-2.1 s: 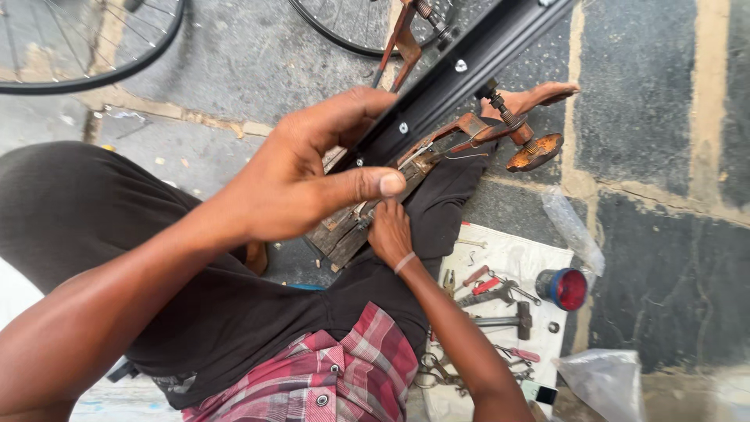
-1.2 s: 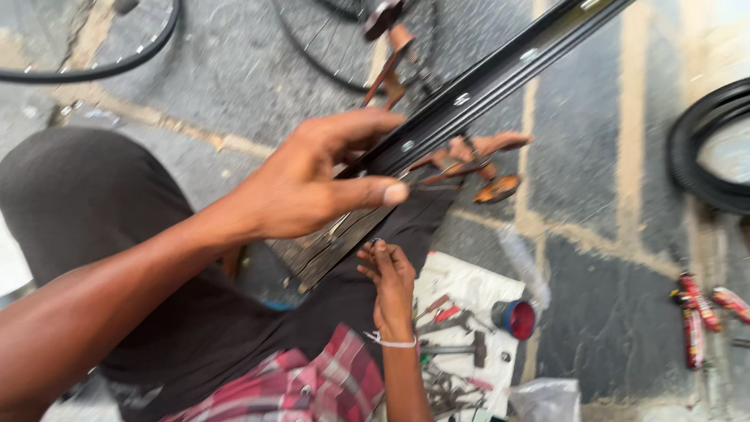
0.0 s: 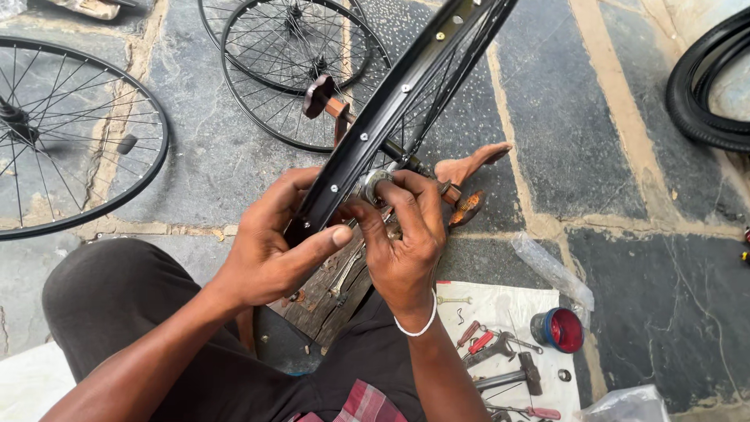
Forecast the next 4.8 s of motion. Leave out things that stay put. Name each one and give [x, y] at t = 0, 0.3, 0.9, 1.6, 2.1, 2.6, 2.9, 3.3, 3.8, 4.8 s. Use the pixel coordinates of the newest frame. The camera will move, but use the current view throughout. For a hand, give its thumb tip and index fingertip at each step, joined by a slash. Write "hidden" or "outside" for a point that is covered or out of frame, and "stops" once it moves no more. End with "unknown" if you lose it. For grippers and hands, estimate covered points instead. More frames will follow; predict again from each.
black spoked bicycle wheel: [393, 117] [391, 128] [397, 114] [401, 106] [407, 108] [416, 104] [417, 106] [416, 109] [410, 105] [411, 107]
round metal spoke wrench: [375, 185] [377, 183] [359, 195] [357, 185] [361, 185] [364, 184] [368, 183] [374, 180] [379, 177] hidden
left hand: [346, 233]/[339, 176] [343, 237]/[336, 183] [341, 231]/[327, 173] [333, 227]/[315, 154] [327, 234]/[331, 161] [331, 227]/[301, 176] [327, 221]/[303, 168] [325, 234]/[320, 165] [327, 244]/[315, 155] [325, 236]/[335, 181]
right hand: [356, 202]/[378, 180] [360, 200]/[378, 183] [354, 213]/[334, 154] [343, 190]/[361, 162] [337, 215]/[355, 175] [366, 192]/[323, 154] [342, 174]/[337, 142] [348, 194]/[375, 151] [378, 198]/[393, 174] [324, 236]/[352, 199]

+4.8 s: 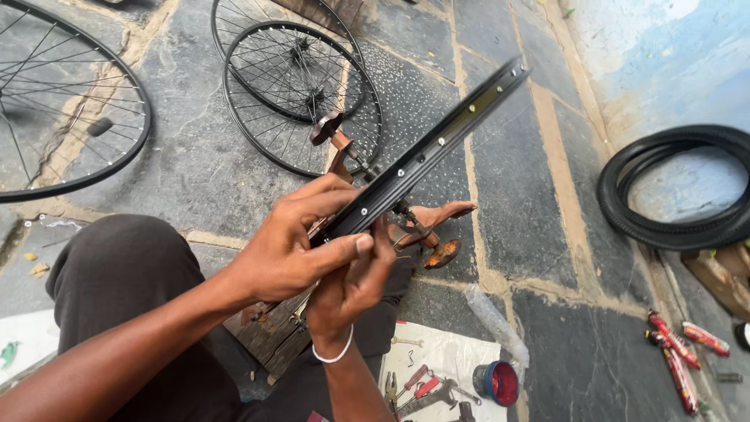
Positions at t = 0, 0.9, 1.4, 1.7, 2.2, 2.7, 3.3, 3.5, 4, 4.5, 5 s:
black spoked bicycle wheel: [416, 158] [420, 159] [418, 162] [420, 162] [417, 166] [371, 214] [313, 210] stops
round metal spoke wrench: hidden hidden [388, 217] [390, 225] [394, 236] [397, 246] [308, 301] [307, 296] [286, 284] stops
left hand: [363, 246]/[377, 202] [365, 241]/[349, 209] [367, 242]/[361, 196] [370, 247]/[368, 200] [373, 246]/[371, 200] [424, 184]/[418, 138] [158, 257]/[171, 267] [180, 279]/[191, 288] [216, 295]/[220, 302] [221, 299]/[224, 308] [223, 302]/[227, 309]
right hand: [351, 248]/[377, 221] [355, 211]/[388, 201] [399, 216]/[380, 195] [365, 227]/[372, 188] [362, 216]/[383, 205] [403, 250]/[398, 249] [304, 303]/[307, 305] [300, 299]/[305, 300] [279, 293]/[286, 284] stops

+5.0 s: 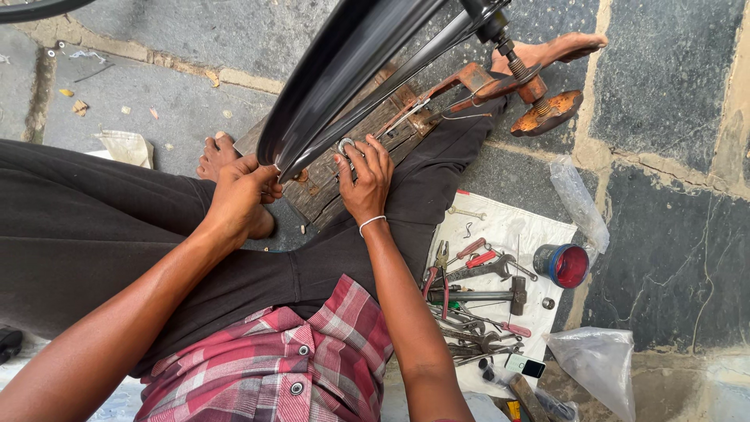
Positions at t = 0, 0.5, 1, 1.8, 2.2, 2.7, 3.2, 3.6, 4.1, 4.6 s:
black spoked bicycle wheel: [366, 56] [378, 49] [386, 51] outside outside outside outside outside outside outside
round metal spoke wrench: [347, 147] [347, 147] [346, 148] [465, 100] hidden hidden hidden [503, 94] hidden hidden
left hand: [273, 165]/[279, 173] [307, 184]/[294, 161] [303, 178]/[292, 166] [425, 177]/[436, 30] [412, 189]/[411, 82] [410, 180]/[406, 42] [420, 199]/[444, 50] [425, 182]/[418, 77] [409, 199]/[425, 80] [408, 196]/[415, 81]
right hand: [337, 158]/[345, 146] [339, 157]/[346, 148] [338, 159]/[345, 149] [456, 126]/[484, 28] [439, 137]/[425, 5] [416, 124]/[472, 75] [447, 104]/[477, 36] [442, 92]/[435, 15] [424, 89]/[463, 25] [428, 123]/[438, 16]

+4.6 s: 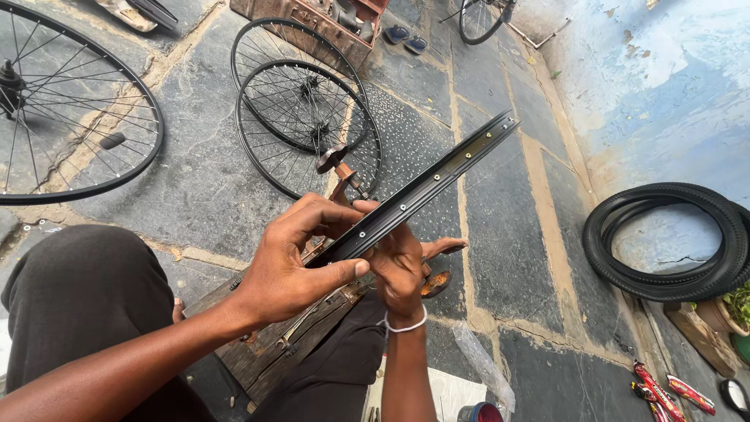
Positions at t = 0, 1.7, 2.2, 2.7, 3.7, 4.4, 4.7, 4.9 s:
black spoked bicycle wheel: [412, 195] [382, 228] [303, 254] [303, 254] [293, 262] [327, 256] [337, 257] [317, 255]
round metal spoke wrench: hidden [396, 277] [302, 301] stops
left hand: [360, 268]/[362, 222] [412, 194]/[415, 186] [188, 264]/[193, 272] [244, 297]/[242, 303] [274, 314]/[267, 290] [292, 255]/[288, 237] [315, 242]/[318, 225] [295, 277]/[294, 260]
right hand: [366, 244]/[366, 206] [395, 284]/[392, 281] [297, 309]/[304, 303] [291, 310]/[295, 301] stops

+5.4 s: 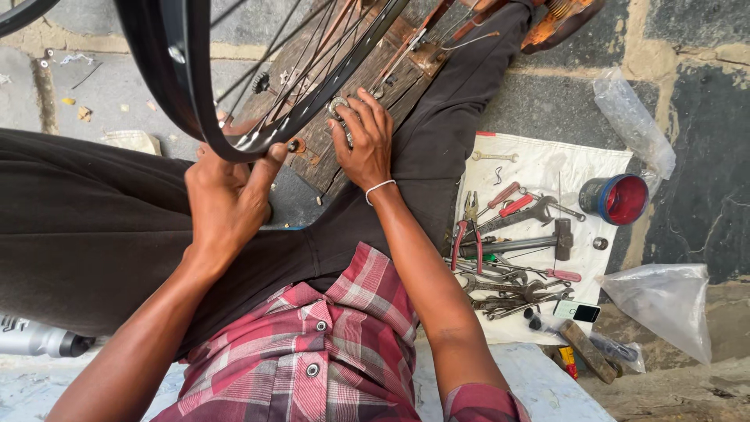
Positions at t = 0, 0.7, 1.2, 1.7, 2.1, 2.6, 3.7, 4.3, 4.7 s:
black spoked bicycle wheel: [258, 59] outside outside outside outside outside outside outside outside
round metal spoke wrench: [339, 108] [296, 60] [439, 44] outside outside outside [420, 22] hidden hidden
left hand: [276, 147]/[256, 124] [226, 181]/[40, 9] [332, 122]/outside [362, 108]/outside [364, 112]/outside [367, 115]/outside [378, 123]/outside [393, 129]/outside [378, 143]/outside
right hand: [334, 123]/[339, 109] [297, 74]/[304, 31] [488, 23]/[457, 28] [386, 27]/outside [413, 29]/outside [395, 71]/outside [391, 49]/outside [385, 6]/outside [366, 135]/[448, 3]

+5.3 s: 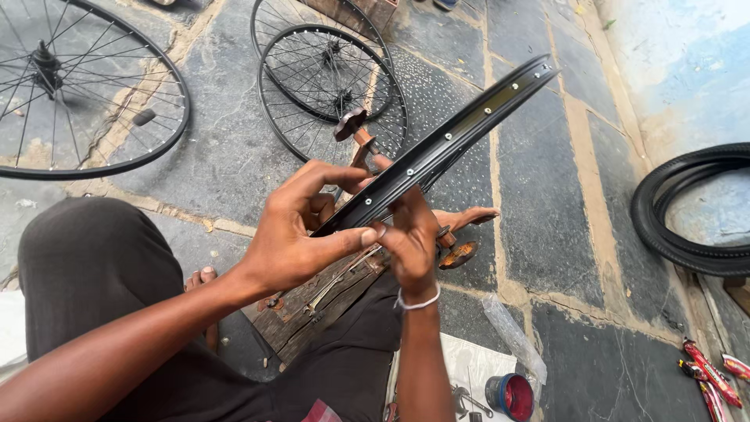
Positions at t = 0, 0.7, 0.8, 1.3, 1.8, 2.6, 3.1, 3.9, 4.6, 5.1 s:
black spoked bicycle wheel: [434, 150] [440, 150] [441, 163] [457, 177] [429, 192] [328, 220] [328, 220] [328, 220] [323, 215] [349, 221]
round metal spoke wrench: hidden [395, 211] [392, 231] [419, 216] [439, 205] [314, 276] stops
left hand: [367, 238]/[362, 179] [372, 236]/[368, 186] [374, 243]/[368, 187] [391, 245]/[392, 191] [458, 161]/[449, 101] [223, 243]/[227, 254] [252, 250]/[253, 259] [256, 255]/[256, 263] [292, 282]/[286, 264] [267, 250]/[259, 240]
right hand: [380, 230]/[382, 173] [369, 204]/[375, 176] [364, 199]/[388, 183] [387, 234]/[407, 204] [438, 217]/[435, 214] [306, 287]/[312, 279] stops

